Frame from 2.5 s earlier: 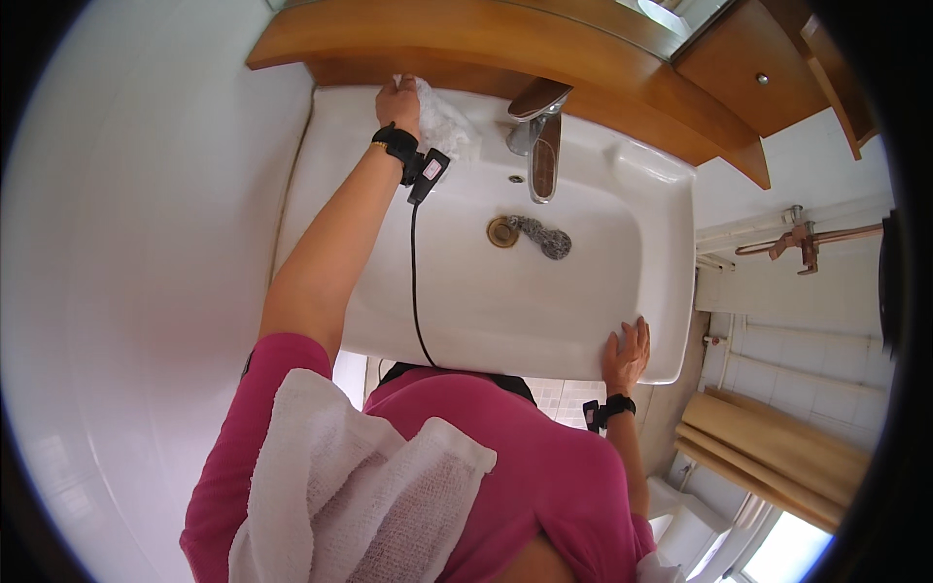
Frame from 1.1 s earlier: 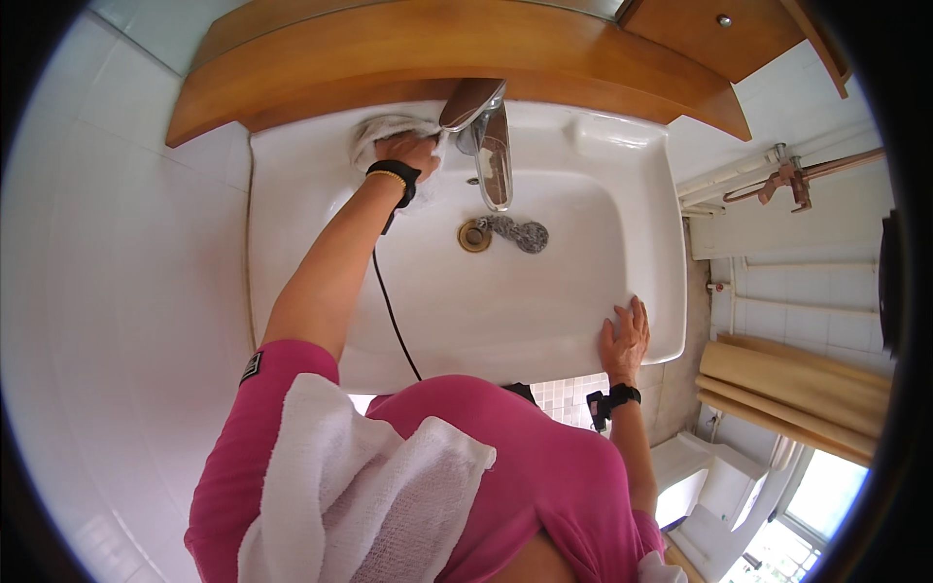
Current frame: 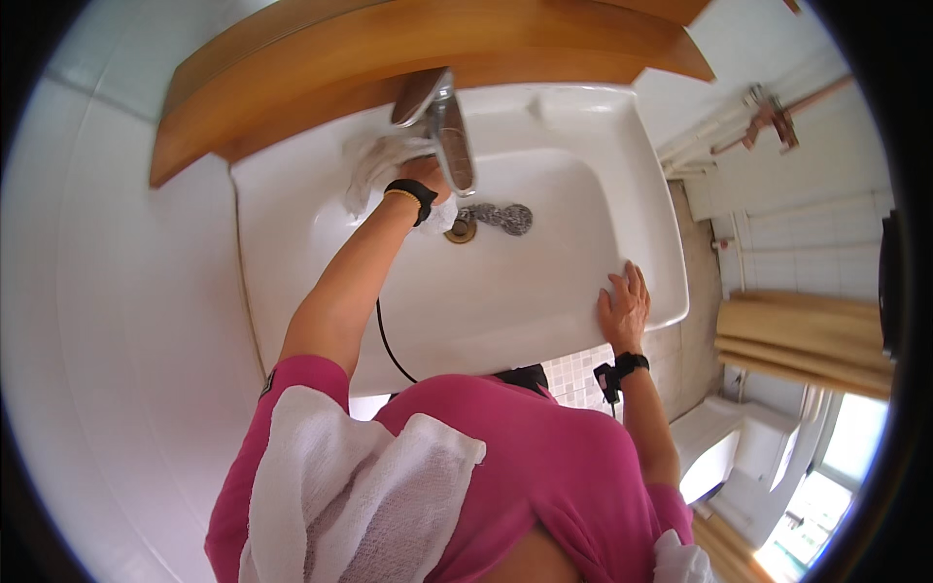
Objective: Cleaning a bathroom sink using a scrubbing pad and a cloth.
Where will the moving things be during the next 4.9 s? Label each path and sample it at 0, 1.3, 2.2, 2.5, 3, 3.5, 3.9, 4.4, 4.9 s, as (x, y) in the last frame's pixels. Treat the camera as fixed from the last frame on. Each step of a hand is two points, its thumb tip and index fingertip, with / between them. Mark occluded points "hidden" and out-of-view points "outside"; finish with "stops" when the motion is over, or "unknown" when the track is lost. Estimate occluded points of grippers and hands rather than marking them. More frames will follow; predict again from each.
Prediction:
white cleaning cloth: (388, 169) (431, 202) (473, 166) (460, 185) (465, 169) (397, 193) (411, 194) (426, 185) (397, 189)
left hand: (443, 178)/(442, 162) (443, 196)/(457, 179) (465, 171)/(480, 136) (438, 174)/(467, 158) (453, 165)/(473, 139) (382, 187)/(405, 160) (409, 173)/(413, 161) (441, 172)/(458, 153) (364, 184)/(382, 154)

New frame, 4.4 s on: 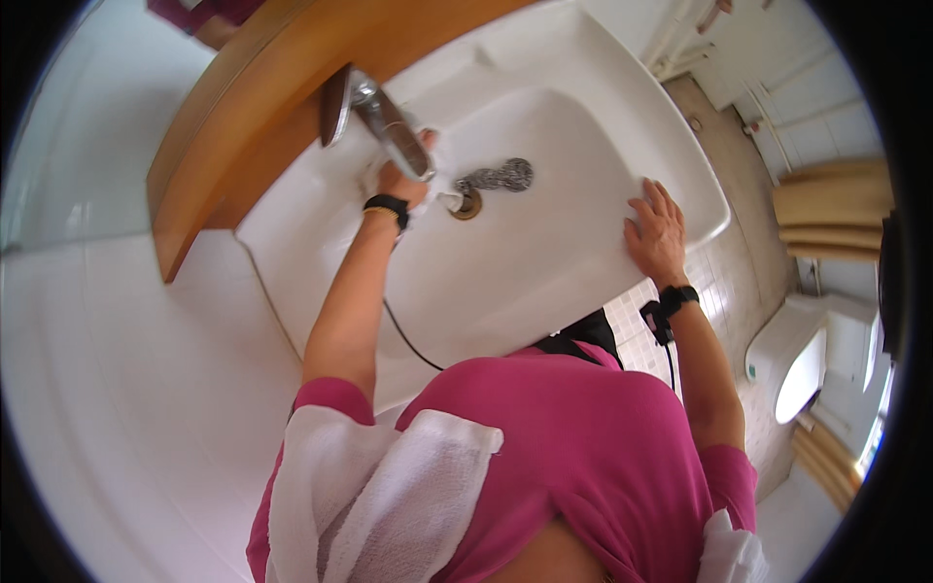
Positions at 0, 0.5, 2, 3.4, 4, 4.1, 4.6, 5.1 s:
white cleaning cloth: (415, 175) (392, 189) (303, 197) (308, 219) (351, 293) (362, 312) (375, 335) (356, 306)
left hand: (424, 157)/(434, 133) (359, 196)/(365, 162) (291, 206)/(266, 201) (300, 236)/(276, 221) (335, 303)/(326, 292) (347, 327)/(335, 312) (378, 343)/(343, 321) (357, 299)/(330, 273)

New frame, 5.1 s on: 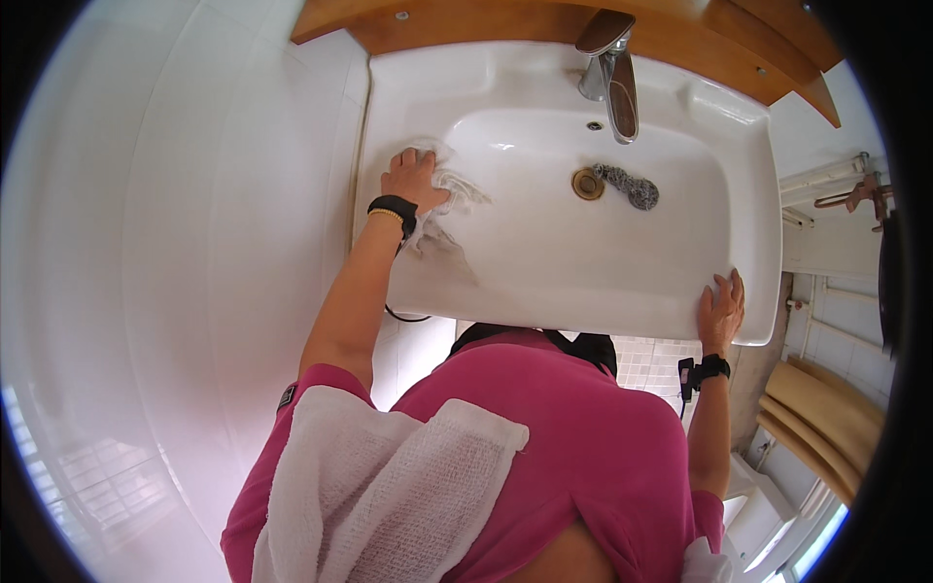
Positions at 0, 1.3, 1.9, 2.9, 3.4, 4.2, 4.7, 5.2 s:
white cleaning cloth: (434, 201) (427, 217) (425, 268) (504, 290) (572, 298) (682, 291) (711, 280) (712, 275)
left hand: (442, 196)/(430, 157) (415, 218)/(424, 184) (413, 290)/(403, 258) (485, 316)/(491, 293) (564, 311)/(575, 268) (440, 267)/(433, 249) stops

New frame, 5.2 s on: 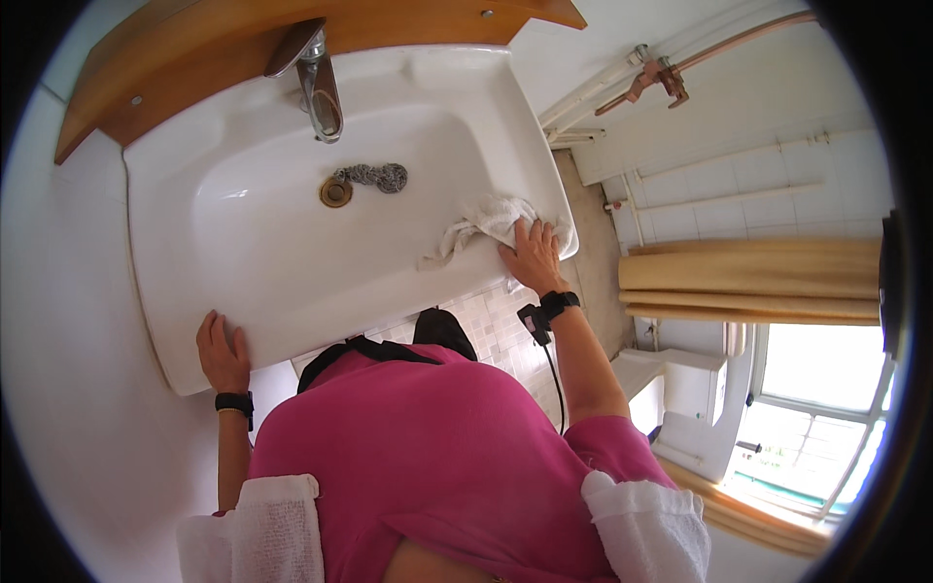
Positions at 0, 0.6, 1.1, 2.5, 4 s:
white cleaning cloth: (491, 223) (485, 171) (444, 133) (362, 106) (424, 125)
left hand: (232, 328)/(218, 315) (212, 334)/(196, 335) (218, 346)/(190, 381) (252, 348)/(222, 388) (310, 492)/(320, 485)
right hand: (503, 249)/(522, 219) (504, 142)/(495, 125) (461, 139)/(455, 107) (369, 108)/(347, 100) (453, 132)/(446, 119)

